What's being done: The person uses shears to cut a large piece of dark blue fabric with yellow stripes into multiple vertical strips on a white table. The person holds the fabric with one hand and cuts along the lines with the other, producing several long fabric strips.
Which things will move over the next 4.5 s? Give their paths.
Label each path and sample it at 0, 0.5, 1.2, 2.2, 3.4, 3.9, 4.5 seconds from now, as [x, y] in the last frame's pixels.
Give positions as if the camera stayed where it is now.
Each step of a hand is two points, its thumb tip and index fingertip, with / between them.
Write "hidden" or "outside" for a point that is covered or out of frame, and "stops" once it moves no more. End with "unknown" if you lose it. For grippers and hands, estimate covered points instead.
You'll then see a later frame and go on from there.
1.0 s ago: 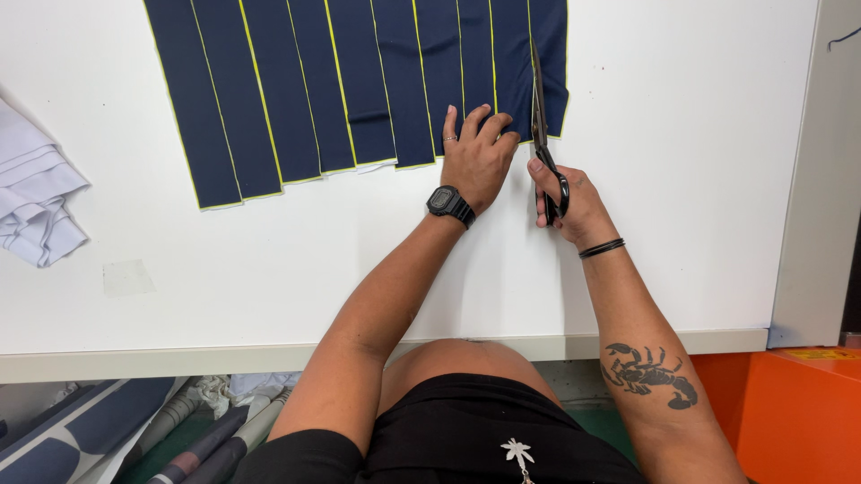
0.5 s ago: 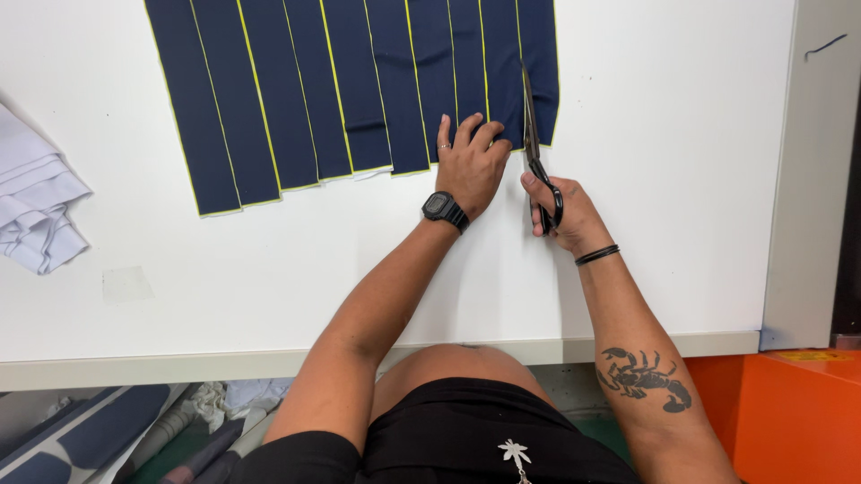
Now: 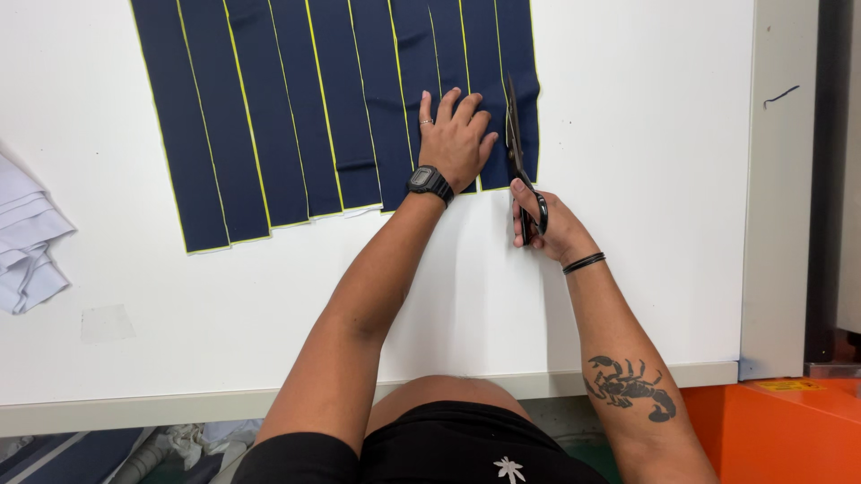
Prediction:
black-handled fabric shears: [515, 160] [516, 152] [519, 159] [516, 133] [513, 105] stops
right hand: [517, 175]/[516, 211] [516, 170]/[518, 207] [516, 178]/[522, 212] [510, 149]/[521, 184] [510, 117]/[514, 158] stops

